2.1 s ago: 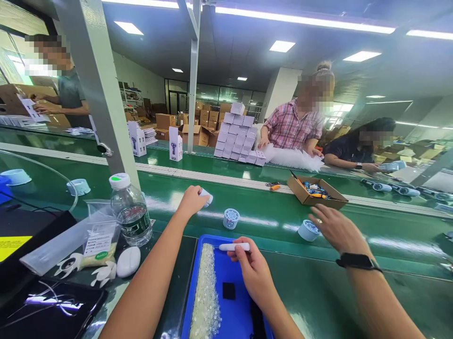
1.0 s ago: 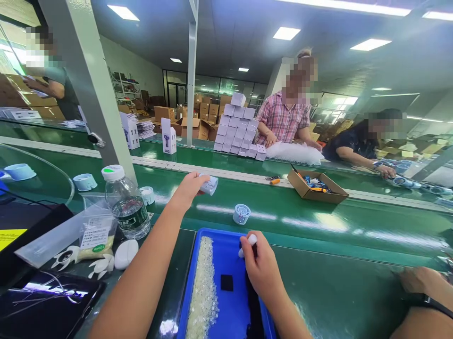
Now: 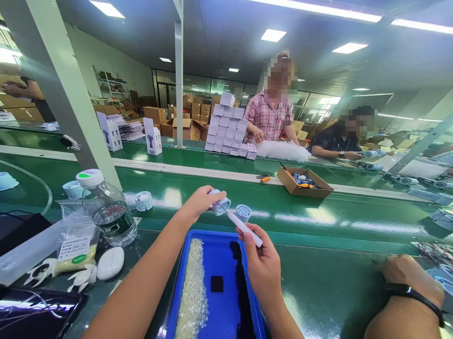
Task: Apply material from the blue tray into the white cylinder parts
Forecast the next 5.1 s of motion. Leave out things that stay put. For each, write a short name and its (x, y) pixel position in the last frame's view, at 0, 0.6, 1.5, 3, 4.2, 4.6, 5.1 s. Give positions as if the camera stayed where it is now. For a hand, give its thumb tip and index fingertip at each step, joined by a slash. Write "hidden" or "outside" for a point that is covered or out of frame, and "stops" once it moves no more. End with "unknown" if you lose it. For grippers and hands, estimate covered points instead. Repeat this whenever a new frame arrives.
white pen-shaped applicator tool: (244, 229) (245, 230) (236, 228) (220, 242) (224, 243) (244, 240) (236, 243)
bluish-white plastic cylinder part: (220, 203) (228, 207) (246, 207) (220, 215) stops
bluish-white plastic cylinder part: (144, 201) (144, 201) (144, 201) hidden (192, 202) (193, 182) (188, 191)
left hand: (229, 192)/(220, 197) (235, 196)/(224, 200) (235, 187)/(228, 201) (197, 197)/(194, 192) (191, 194)/(186, 197) (187, 171)/(184, 177) (186, 196)/(188, 198)
right hand: (247, 233)/(244, 226) (248, 234)/(245, 226) (239, 233)/(225, 228) (223, 241)/(220, 240) (224, 241)/(223, 245) (242, 232)/(243, 243) (234, 236)/(236, 246)

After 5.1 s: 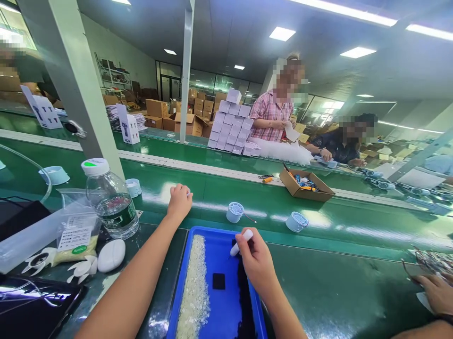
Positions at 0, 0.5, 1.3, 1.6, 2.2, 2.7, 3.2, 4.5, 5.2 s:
white pen-shaped applicator tool: (241, 242) (240, 251) (252, 237) (252, 237) (252, 228) (252, 226) (238, 229) (224, 249) (247, 242)
bluish-white plastic cylinder part: (192, 187) (187, 193) (210, 191) (217, 193) (232, 199) (240, 204) (250, 207) (266, 214) (266, 214)
bluish-white plastic cylinder part: (133, 187) (133, 187) (133, 187) (133, 187) (133, 187) (133, 187) (133, 187) hidden (190, 183)
left hand: (190, 192)/(191, 194) (195, 205)/(197, 198) (203, 183)/(205, 181) (210, 185)/(212, 185) (229, 189)/(228, 192) (235, 192)/(229, 197) (241, 183)/(226, 201) (194, 193)/(192, 184) (191, 175)/(188, 178)
right hand: (239, 235)/(240, 245) (234, 244)/(234, 253) (261, 235)/(252, 233) (259, 239)/(252, 234) (255, 235)/(251, 222) (255, 234)/(250, 221) (238, 238)/(224, 237) (224, 243)/(222, 247) (242, 235)/(246, 247)

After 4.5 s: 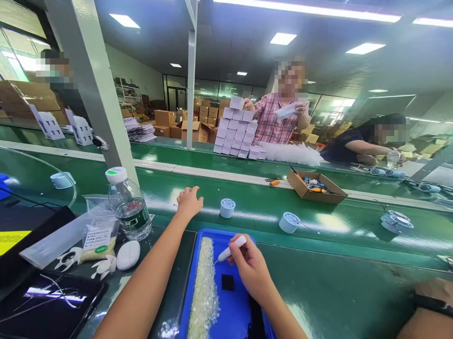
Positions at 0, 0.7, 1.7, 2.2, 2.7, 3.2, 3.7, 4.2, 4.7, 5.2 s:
white pen-shaped applicator tool: (231, 249) (253, 242) (250, 237) (257, 229) (259, 230) (245, 234) (254, 230) (249, 233) (246, 235) (236, 243)
bluish-white plastic cylinder part: hidden (198, 186) (225, 200) (241, 204) (246, 210) (255, 210) (257, 201) (225, 192) (250, 216) (250, 216)
bluish-white plastic cylinder part: (149, 191) (149, 191) (149, 191) (149, 191) (149, 191) (149, 191) (149, 191) (149, 191) (149, 191) (167, 193)
left hand: (202, 196)/(200, 188) (198, 178)/(195, 182) (226, 189)/(224, 194) (240, 195)/(233, 198) (243, 199)/(238, 202) (246, 194)/(234, 208) (260, 204)/(249, 204) (225, 202)/(218, 192) (202, 192)/(196, 189) (183, 200)/(179, 200)
right hand: (231, 242)/(230, 246) (248, 235)/(253, 247) (250, 237)/(249, 234) (258, 230)/(255, 225) (260, 230)/(256, 225) (244, 240)/(234, 240) (251, 238)/(243, 226) (245, 235)/(238, 235) (243, 235)/(240, 228) (235, 241)/(234, 242)

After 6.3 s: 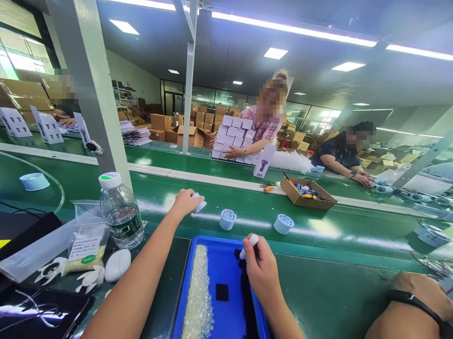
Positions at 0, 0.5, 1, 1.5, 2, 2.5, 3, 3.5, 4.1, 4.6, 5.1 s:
white pen-shaped applicator tool: (248, 246) (238, 252) (240, 255) (243, 271) (239, 268) (239, 269) (237, 270) (250, 244) (252, 240) stops
bluish-white plastic cylinder part: (199, 202) (203, 198) (224, 200) (216, 209) (210, 209) (210, 206) (204, 206) (229, 209) (245, 213) (246, 212) (251, 213)
left hand: (202, 198)/(195, 201) (210, 194)/(200, 197) (216, 196)/(205, 198) (214, 195)/(204, 197) (216, 196)/(204, 198) (215, 195)/(205, 199) (214, 195)/(205, 198) (226, 195)/(220, 200) (238, 201)/(233, 209) (239, 201)/(235, 205) (242, 203)/(235, 207)
right hand: (247, 239)/(244, 249) (235, 246)/(232, 249) (233, 248)/(239, 259) (234, 256)/(246, 274) (229, 253)/(243, 269) (229, 253)/(242, 268) (226, 256)/(239, 271) (246, 242)/(246, 239) (251, 239)/(247, 234) stops

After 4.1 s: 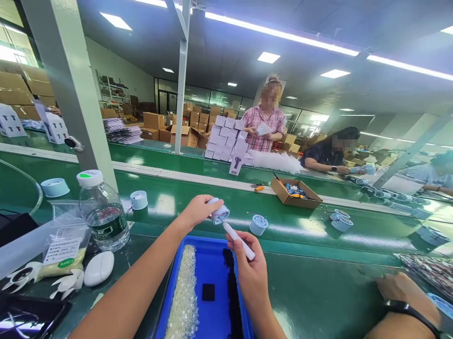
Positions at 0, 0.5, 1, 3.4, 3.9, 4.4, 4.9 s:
white pen-shaped applicator tool: (239, 241) (242, 241) (242, 242) hidden (229, 242) (220, 245) (214, 254)
bluish-white plastic cylinder part: (219, 213) (222, 212) (229, 211) (178, 235) (193, 225) (206, 225) (206, 225)
bluish-white plastic cylinder part: (139, 200) (139, 200) (139, 200) (139, 200) (139, 200) (162, 205) (179, 209)
left hand: (226, 202)/(221, 210) (227, 202)/(224, 207) (230, 204)/(223, 208) (212, 214)/(205, 217) (210, 210)/(205, 217) (195, 206)/(193, 200) (182, 211)/(182, 210)

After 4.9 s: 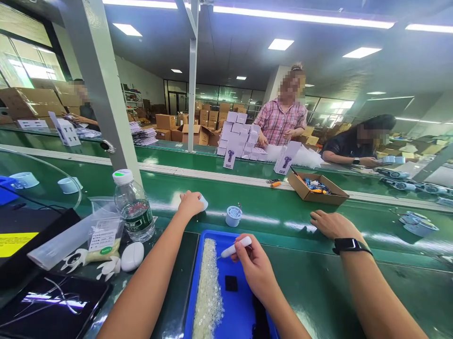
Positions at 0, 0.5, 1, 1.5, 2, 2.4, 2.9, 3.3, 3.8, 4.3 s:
white pen-shaped applicator tool: (236, 247) (252, 245) (255, 244) (252, 245) (255, 244) (255, 243) (255, 242) (252, 245) (247, 261) (263, 235)
bluish-white plastic cylinder part: (202, 202) (203, 195) (206, 188) (210, 191) (212, 194) (213, 194) (217, 197) (220, 197) (224, 202) (254, 207)
left hand: (200, 206)/(200, 205) (203, 193)/(197, 193) (203, 180)/(200, 182) (208, 181)/(204, 185) (211, 184)/(205, 188) (213, 183)/(205, 187) (217, 184)/(208, 189) (220, 186)/(210, 190) (226, 190)/(218, 193) (242, 196)/(231, 201)
right hand: (238, 243)/(235, 245) (247, 238)/(249, 246) (252, 235)/(255, 247) (250, 237)/(251, 247) (251, 236)/(253, 246) (252, 235)/(254, 245) (252, 235)/(254, 246) (246, 238)/(250, 248) (239, 253)/(245, 263) (263, 235)/(261, 230)

